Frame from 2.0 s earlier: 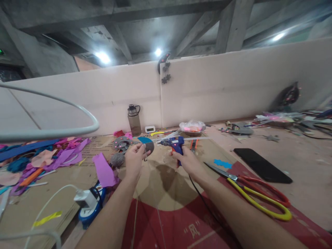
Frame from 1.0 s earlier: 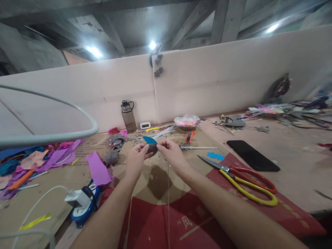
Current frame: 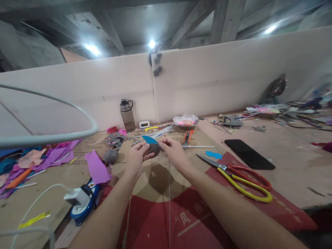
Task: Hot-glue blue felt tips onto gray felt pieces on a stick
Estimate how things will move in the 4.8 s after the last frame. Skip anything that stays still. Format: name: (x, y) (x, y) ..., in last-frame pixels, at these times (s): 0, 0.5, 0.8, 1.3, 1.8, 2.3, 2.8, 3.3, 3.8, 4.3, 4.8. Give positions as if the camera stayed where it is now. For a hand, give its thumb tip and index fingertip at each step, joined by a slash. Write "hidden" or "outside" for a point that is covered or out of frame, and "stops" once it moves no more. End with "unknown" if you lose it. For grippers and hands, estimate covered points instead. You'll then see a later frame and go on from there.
gray and blue felt piece on a stick: (153, 145) (153, 146) (153, 148) (154, 150) (154, 142) (156, 141) (155, 142) (150, 142) (140, 139) (139, 140) (142, 141)
blue hot glue gun: hidden hidden hidden (177, 146) (177, 146) (177, 146) (177, 146) (177, 146) (169, 149) (168, 134) (161, 142)
left hand: (151, 144)/(150, 145) (151, 145)/(150, 145) (150, 146)/(151, 146) (151, 146)/(150, 145) (154, 145)/(157, 144) (157, 147)/(158, 142) (153, 145)/(154, 143) (146, 142)/(145, 141) (137, 140)/(135, 139) (137, 141)/(135, 141) (140, 141)/(139, 141)
right hand: (160, 143)/(158, 145) (159, 145)/(160, 146) (159, 145)/(159, 147) (158, 151)/(153, 150) (156, 153)/(151, 148) (159, 147)/(156, 145) (158, 149)/(154, 145) (158, 150)/(155, 146) (173, 155)/(174, 153) (167, 145)/(165, 138) (160, 150)/(157, 143)

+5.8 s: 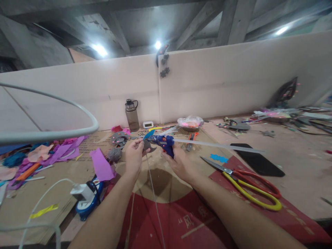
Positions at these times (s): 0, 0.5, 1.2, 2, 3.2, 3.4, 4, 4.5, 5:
gray and blue felt piece on a stick: (147, 140) (147, 139) (146, 138) (146, 139) (159, 143) (159, 144) (160, 144) (160, 145) (160, 147)
blue hot glue gun: (167, 142) (167, 142) (170, 140) (172, 138) (187, 157) stops
left hand: (145, 141)/(144, 140) (145, 140)/(144, 140) (143, 140)/(142, 139) (143, 140)/(141, 139) (156, 144)/(153, 143) (156, 144)/(154, 144) stops
right hand: (165, 152)/(163, 145) (165, 151)/(164, 143) (168, 149)/(166, 141) (170, 147)/(169, 143) (161, 144)/(162, 146) (162, 144)/(162, 146) (166, 142)/(166, 144) (165, 143)/(167, 146) (165, 147)/(170, 149)

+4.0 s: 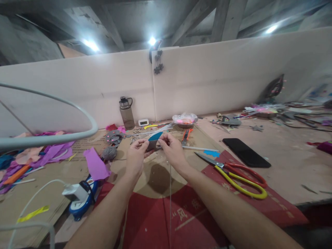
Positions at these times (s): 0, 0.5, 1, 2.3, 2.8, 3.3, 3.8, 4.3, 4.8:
gray and blue felt piece on a stick: (154, 141) (154, 142) (154, 144) (157, 148) (156, 149) (153, 148) (149, 145) (140, 141) (155, 148)
left hand: (149, 141)/(147, 142) (150, 142)/(148, 143) (150, 142)/(149, 143) (160, 148)/(155, 144) (159, 149)/(160, 145) (158, 149)/(156, 146) (151, 143)/(149, 142) (141, 139)/(137, 140) (154, 147)/(152, 145)
right hand: (160, 139)/(160, 141) (159, 140)/(161, 143) (159, 144)/(164, 146) (158, 143)/(160, 145) (158, 145)/(158, 146) (157, 148)/(153, 149) (155, 149)/(153, 149) (166, 140)/(167, 144) (160, 147)/(160, 146)

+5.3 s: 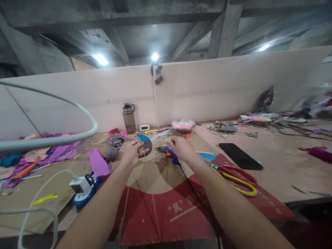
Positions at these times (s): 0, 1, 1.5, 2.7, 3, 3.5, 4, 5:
blue hot glue gun: (170, 151) (162, 135) (158, 140) (159, 140) (160, 139) (161, 138) (160, 139) (159, 141)
right hand: (167, 142)/(170, 147) (159, 145)/(158, 139) (157, 149)/(156, 142) (158, 149)/(157, 142) (160, 148)/(158, 141) (161, 147)/(160, 140) (160, 148)/(159, 142) (157, 149)/(156, 143)

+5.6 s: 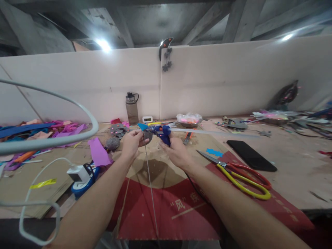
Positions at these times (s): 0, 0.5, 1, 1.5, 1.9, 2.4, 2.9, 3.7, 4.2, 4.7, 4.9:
gray and blue felt piece on a stick: (146, 133) (144, 132) (145, 131) (152, 134) (155, 135) (157, 135) (158, 135) (158, 138) (159, 136) (156, 138) (157, 137)
blue hot glue gun: (163, 133) (166, 131) (169, 133) (166, 142) stops
left hand: (146, 131)/(142, 134) (143, 131)/(141, 133) (144, 130)/(141, 133) (149, 134)/(151, 134) (155, 135)/(153, 134) (156, 135)/(154, 135) (158, 137)/(156, 136) (154, 135)/(156, 133) (157, 135)/(156, 134) (154, 135)/(155, 134) (154, 134)/(155, 135)
right hand: (161, 142)/(160, 134) (164, 140)/(162, 133) (168, 140)/(167, 141) (156, 137)/(158, 139) (162, 135)/(163, 136) (165, 133)/(164, 134) (165, 132)/(165, 136) (162, 133)/(164, 137) (164, 132)/(166, 136) (162, 133)/(164, 138) (162, 132)/(164, 137)

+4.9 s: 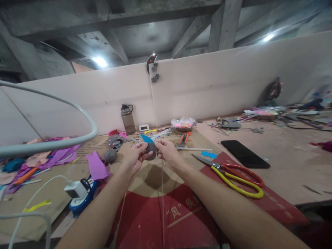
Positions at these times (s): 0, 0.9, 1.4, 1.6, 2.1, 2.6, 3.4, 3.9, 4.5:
left hand: (148, 144)/(148, 144) (147, 144)/(149, 144) (149, 145)/(150, 145) (149, 145)/(150, 145) (149, 144)/(148, 144) (152, 148)/(151, 143) (156, 152)/(152, 144) (152, 146)/(152, 145) (148, 144)/(147, 146)
right hand: (154, 142)/(157, 146) (155, 144)/(157, 145) (154, 147)/(158, 148) (154, 147)/(158, 148) (152, 148)/(155, 148) (152, 147)/(155, 147) (154, 147)/(157, 148) (154, 146)/(154, 146) (152, 152)/(149, 147)

